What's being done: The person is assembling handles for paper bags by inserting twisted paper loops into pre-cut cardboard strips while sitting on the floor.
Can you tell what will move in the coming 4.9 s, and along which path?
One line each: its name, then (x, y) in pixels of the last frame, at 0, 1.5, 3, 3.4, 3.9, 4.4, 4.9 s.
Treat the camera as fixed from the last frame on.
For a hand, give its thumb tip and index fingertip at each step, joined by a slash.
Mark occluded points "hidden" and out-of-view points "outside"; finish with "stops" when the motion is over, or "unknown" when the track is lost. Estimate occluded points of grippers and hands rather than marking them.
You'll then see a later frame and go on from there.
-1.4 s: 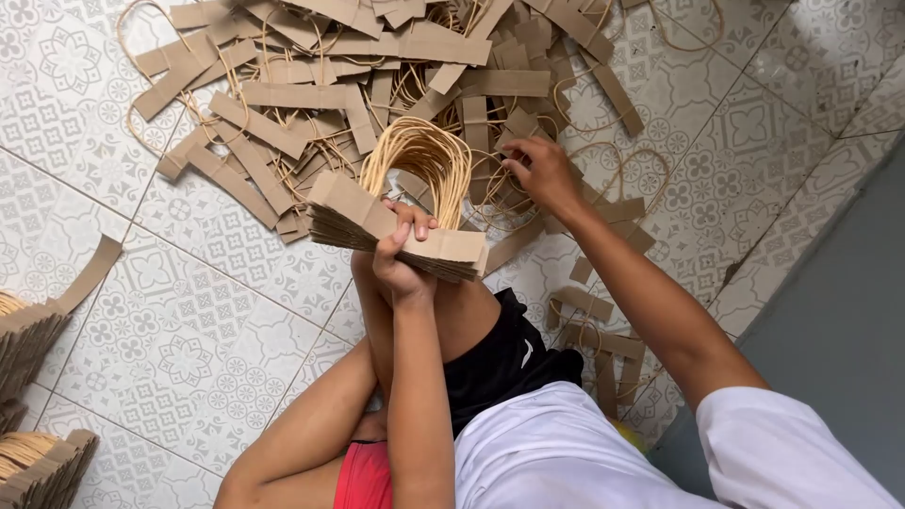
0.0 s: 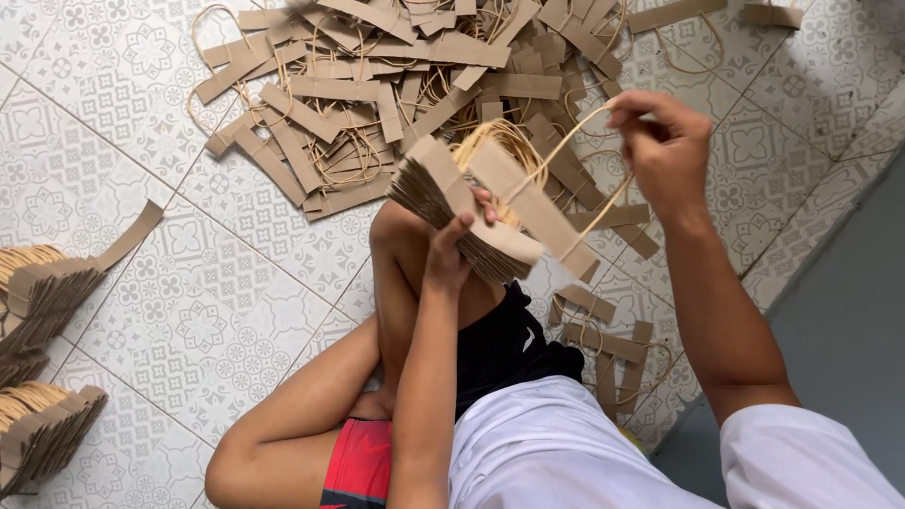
stack of paper bag handles: (467, 202) (468, 221) (401, 193) (413, 198) (420, 203) (413, 200) (422, 231)
small bunch of paper handles: hidden hidden (551, 156) (551, 156) (545, 166) (532, 158) (524, 232)
left hand: (473, 220)/(484, 196) (518, 235)/(500, 216) (376, 222)/(379, 190) (392, 229)/(395, 193) (399, 234)/(401, 198) (395, 229)/(396, 193) (424, 241)/(433, 208)
right hand: (620, 118)/(614, 104) (505, 256)/(506, 239) (484, 205)/(504, 180) (494, 204)/(510, 172) (477, 215)/(486, 207) (563, 130)/(554, 103) (651, 118)/(610, 94)

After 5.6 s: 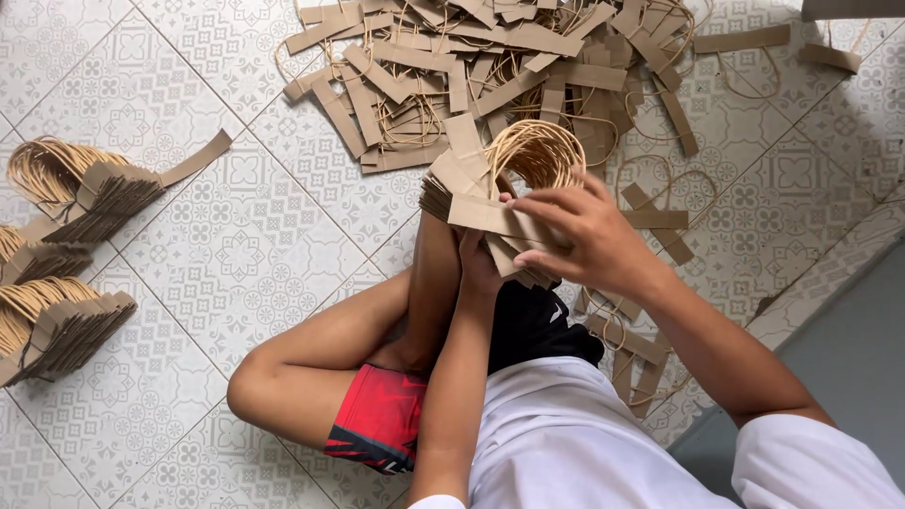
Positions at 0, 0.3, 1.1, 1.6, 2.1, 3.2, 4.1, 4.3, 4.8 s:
stack of paper bag handles: (498, 198) (497, 197) (487, 205) (488, 204) (474, 207) (512, 244) (540, 255) (548, 266) (488, 191)
small bunch of paper handles: (509, 219) (504, 219) (486, 206) (481, 182) hidden hidden hidden hidden hidden
left hand: (486, 219)/(498, 185) (482, 226)/(495, 203) (482, 243)/(489, 213) (504, 242)/(496, 241) (476, 247)/(497, 204) (544, 284)/(535, 247) (568, 276)/(561, 244) (544, 270)/(554, 230) (471, 190)/(478, 173)
right hand: (514, 264)/(512, 207) (518, 242)/(514, 204) (501, 250)/(494, 206) (487, 232)/(489, 179) (482, 261)/(475, 232) (473, 248)/(465, 196) (463, 227)/(449, 201) (463, 184)/(503, 199) (577, 175)/(552, 144)

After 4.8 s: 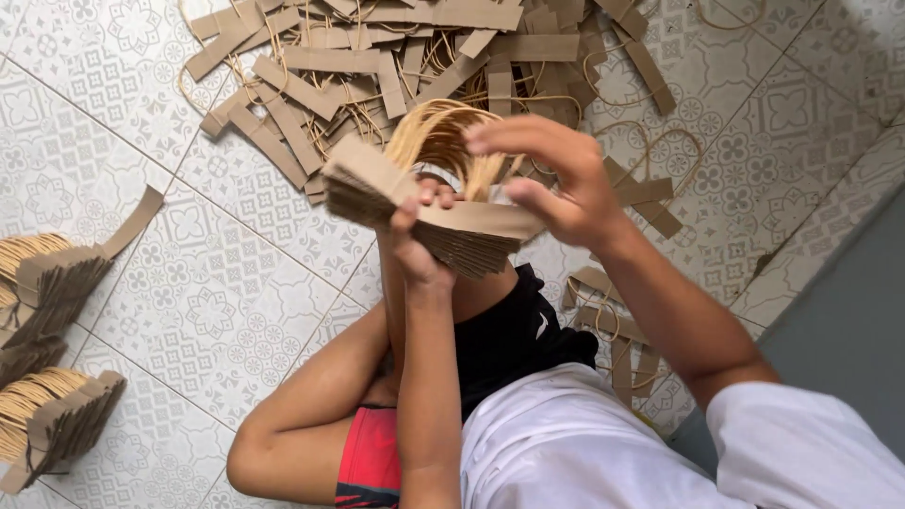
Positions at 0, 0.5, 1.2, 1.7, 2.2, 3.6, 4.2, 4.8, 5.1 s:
stack of paper bag handles: (427, 195) (444, 165) (393, 134) (389, 125) (397, 132) (468, 209) (477, 224) (463, 234) (452, 247)
paper handle with cardboard strip: hidden hidden (576, 146) (556, 165) (553, 198) (599, 219) (515, 232) (476, 264) (502, 272)
left hand: (406, 200)/(414, 175) (414, 197)/(420, 169) (374, 157)/(373, 128) (367, 152)/(371, 122) (377, 156)/(375, 127) (472, 235)/(483, 197) (523, 247)/(482, 194) (491, 269)/(478, 247) (466, 277)/(469, 257)
right hand: (502, 189)/(473, 149) (561, 218)/(463, 172) (581, 115)/(597, 105) (605, 73)/(597, 69) (546, 144)/(542, 138) (596, 120)/(598, 106) (531, 133)/(501, 127) (479, 306)/(484, 244) (506, 316)/(527, 228)

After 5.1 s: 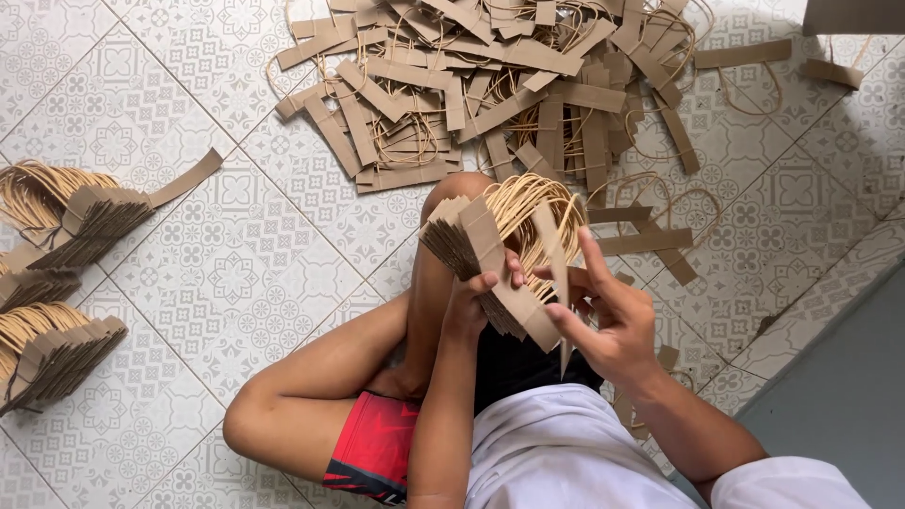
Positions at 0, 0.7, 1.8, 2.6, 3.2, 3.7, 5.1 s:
stack of paper bag handles: (495, 252) (479, 264) (491, 258) (427, 238) (481, 186) (496, 204) (451, 292)
paper handle with cardboard strip: (554, 269) (509, 291) hidden hidden hidden hidden hidden
paper handle with cardboard strip: (617, 215) (617, 215) (617, 215) (617, 215) (599, 212) (605, 219) (460, 325)
left hand: (504, 281)/(508, 264) (506, 315)/(478, 233) (526, 317)/(488, 202) (410, 257)/(421, 257) (443, 206)/(456, 181) (470, 216)/(479, 205) (426, 314)/(455, 293)
right hand: (550, 311)/(585, 232) (511, 331)/(520, 245) (479, 350)/(392, 280) (462, 335)/(454, 286) (608, 197)/(605, 186) (615, 209)/(611, 209) (500, 268)/(490, 259)

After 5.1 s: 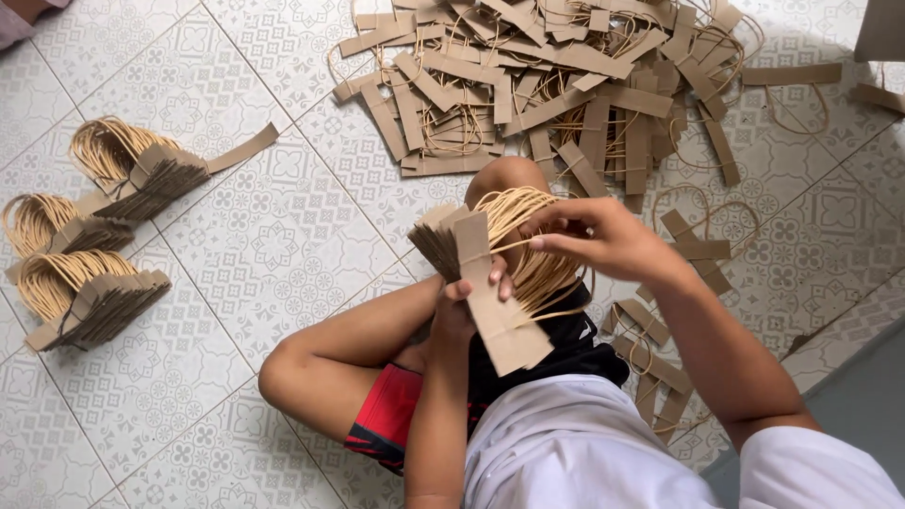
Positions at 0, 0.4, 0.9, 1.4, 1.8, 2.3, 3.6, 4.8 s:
stack of paper bag handles: (484, 269) (483, 285) (457, 281) (459, 287) (473, 287) (495, 299) (475, 223) (498, 149)
paper handle with cardboard strip: (495, 290) (482, 301) (448, 295) (448, 301) hidden hidden hidden hidden
left hand: (458, 287)/(487, 272) (450, 303)/(475, 284) (421, 296)/(445, 282) (420, 307)/(443, 281) (433, 306)/(461, 268) (465, 318)/(494, 291) (477, 255)/(474, 220) (467, 164)/(481, 133)
right hand: (536, 245)/(527, 237) (543, 236)/(538, 232) (538, 250)/(527, 240) (511, 265)/(505, 204) (525, 225)/(510, 210) (525, 253)/(505, 244) (511, 292)/(517, 253) (565, 215)/(565, 205)

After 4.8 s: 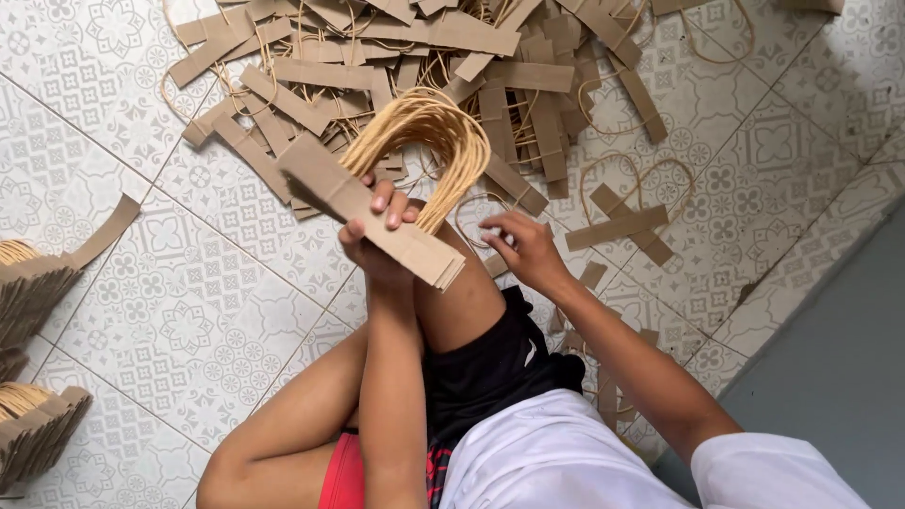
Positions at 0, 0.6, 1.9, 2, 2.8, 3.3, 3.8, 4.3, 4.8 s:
stack of paper bag handles: (385, 195) (398, 181) (426, 287) (427, 290) (424, 340) (427, 355) (469, 344) (481, 339) (492, 352)
paper handle with cardboard strip: (496, 262) (487, 242) (451, 383) (453, 374) hidden hidden hidden hidden hidden
left hand: (352, 225)/(359, 181) (368, 214)/(379, 175) (435, 311)/(423, 276) (437, 314)/(424, 286) (451, 366)/(430, 305) (443, 383)/(438, 340) (502, 368)/(466, 290) (510, 355)/(486, 291) (520, 361)/(514, 338)
right hand: (485, 237)/(481, 226) (491, 227)/(490, 226) (497, 306)/(486, 277) (474, 342)/(470, 296) (460, 421)/(433, 404) (488, 441)/(473, 413) (433, 366)/(413, 320) (423, 391)/(398, 312) (440, 410)/(423, 326)

